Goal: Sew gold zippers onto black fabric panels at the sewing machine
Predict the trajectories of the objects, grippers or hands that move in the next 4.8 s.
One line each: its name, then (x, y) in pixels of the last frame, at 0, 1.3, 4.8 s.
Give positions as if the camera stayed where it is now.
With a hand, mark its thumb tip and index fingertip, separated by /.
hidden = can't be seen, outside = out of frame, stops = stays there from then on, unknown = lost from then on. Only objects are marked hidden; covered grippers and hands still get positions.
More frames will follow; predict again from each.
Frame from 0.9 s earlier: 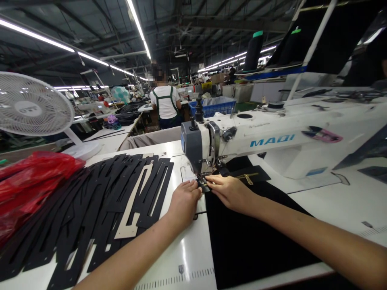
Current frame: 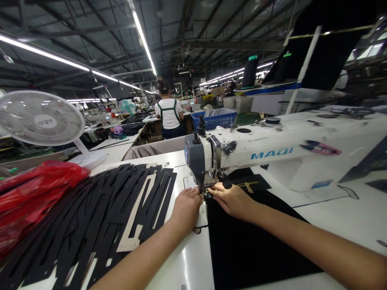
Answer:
black fabric panel with gold zipper: (254, 230) (276, 269) hidden
left hand: (201, 198)/(204, 201) (214, 277)/(214, 251) unknown
right hand: (216, 195)/(208, 194) (236, 261)/(234, 257) outside

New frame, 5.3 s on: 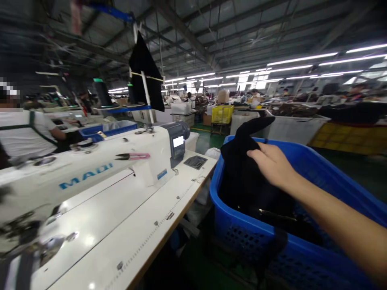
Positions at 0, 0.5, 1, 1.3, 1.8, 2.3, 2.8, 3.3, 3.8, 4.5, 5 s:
black fabric panel with gold zipper: (254, 177) (106, 285) outside outside (145, 277) (139, 240) (135, 256) (125, 262) (115, 271) (120, 272) (125, 260)
right hand: (245, 153)/(239, 158) outside (163, 230)/(163, 235) (165, 234)/(171, 240) (170, 198)/(174, 200) unknown

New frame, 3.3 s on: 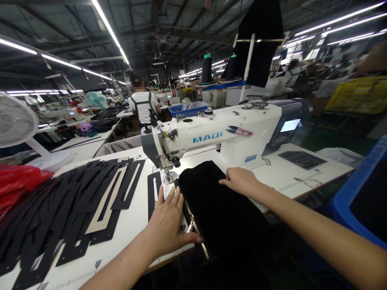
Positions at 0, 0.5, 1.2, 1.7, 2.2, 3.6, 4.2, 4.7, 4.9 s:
black slotted zipper facing strip: (154, 200) (154, 200) (154, 200) (154, 200) (154, 200) (156, 229) (149, 235) (180, 226) (181, 222)
left hand: (204, 240)/(188, 194) (200, 242)/(184, 193) (197, 245)/(185, 191) (194, 240)/(178, 185) (194, 239)/(179, 185) (159, 266)/(158, 222) (136, 216)/(152, 201) (169, 205)/(179, 195) (168, 201)/(179, 190)
right hand: (221, 180)/(228, 181) (217, 169)/(221, 177) (231, 191)/(238, 190) (216, 162)/(217, 162) (194, 183)/(196, 168) (179, 194)/(171, 185) (186, 198)/(177, 190) (186, 202)/(174, 192) (186, 201)/(174, 191)

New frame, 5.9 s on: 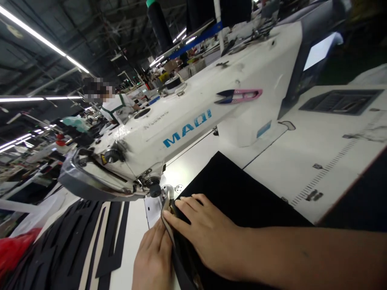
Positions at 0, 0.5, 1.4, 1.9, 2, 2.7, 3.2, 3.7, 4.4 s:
black fabric panel with gold zipper: (236, 213) (224, 213) (218, 212) (219, 211) (218, 213) (224, 223) (220, 213) (225, 219) (212, 197)
black slotted zipper facing strip: (183, 254) (187, 247) (185, 244) (184, 244) (183, 245) (191, 257) (178, 245) (172, 240) (171, 220)
left hand: (165, 241)/(175, 220) (163, 231)/(172, 215) (167, 228)/(173, 210) (168, 227)/(174, 210) (167, 226)/(173, 210) (166, 227)/(173, 214) (164, 242)/(173, 220) (169, 256)/(178, 237) (161, 239)/(174, 225)
right hand: (186, 242)/(166, 213) (184, 233)/(165, 216) (182, 234)/(163, 217) (181, 233)/(161, 219) (181, 233)/(160, 220) (183, 230)/(164, 213) (186, 253)/(167, 238) outside (191, 273)/(183, 268)

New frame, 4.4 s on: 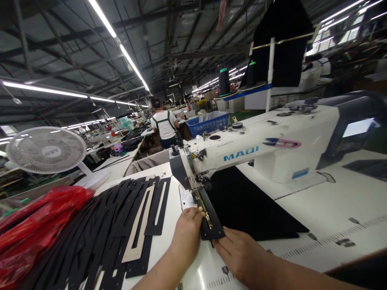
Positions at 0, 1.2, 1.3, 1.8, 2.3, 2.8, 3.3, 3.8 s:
black fabric panel with gold zipper: (245, 205) (238, 194) (238, 194) (236, 199) (231, 190) (228, 186) (228, 183) (226, 183)
black slotted zipper facing strip: (207, 211) (201, 199) (201, 199) (202, 205) (202, 198) (199, 196) stops
left hand: (196, 222)/(207, 216) (205, 228)/(213, 227) (205, 228)/(211, 231) (199, 226)/(209, 221) (197, 214)/(204, 212) (197, 212)/(202, 214) (197, 204)/(200, 208) (197, 203)/(199, 208)
right hand: (220, 248)/(211, 248) (205, 201)/(207, 205) (204, 192)/(205, 198) (219, 232)/(211, 233) (214, 220)/(210, 221) (211, 211)/(203, 208) (205, 202)/(199, 203) (206, 201)/(200, 203)

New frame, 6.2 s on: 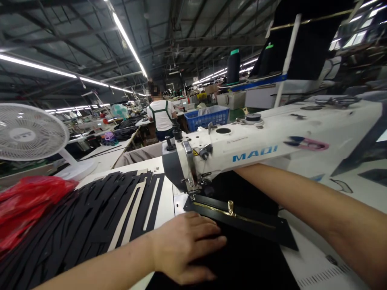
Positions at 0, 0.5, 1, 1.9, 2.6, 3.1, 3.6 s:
black fabric panel with gold zipper: (242, 234) (236, 232) (250, 245) (254, 250) (245, 247) (248, 243) (226, 239)
black slotted zipper facing strip: (239, 219) (225, 202) (225, 197) (229, 194) (225, 192) (225, 190) (227, 214)
left hand: (222, 286)/(237, 252) (233, 285)/(240, 237) (191, 224)/(197, 217) (191, 211)/(196, 211) (191, 207)/(192, 211) (191, 205)/(192, 209) (184, 217)/(194, 216)

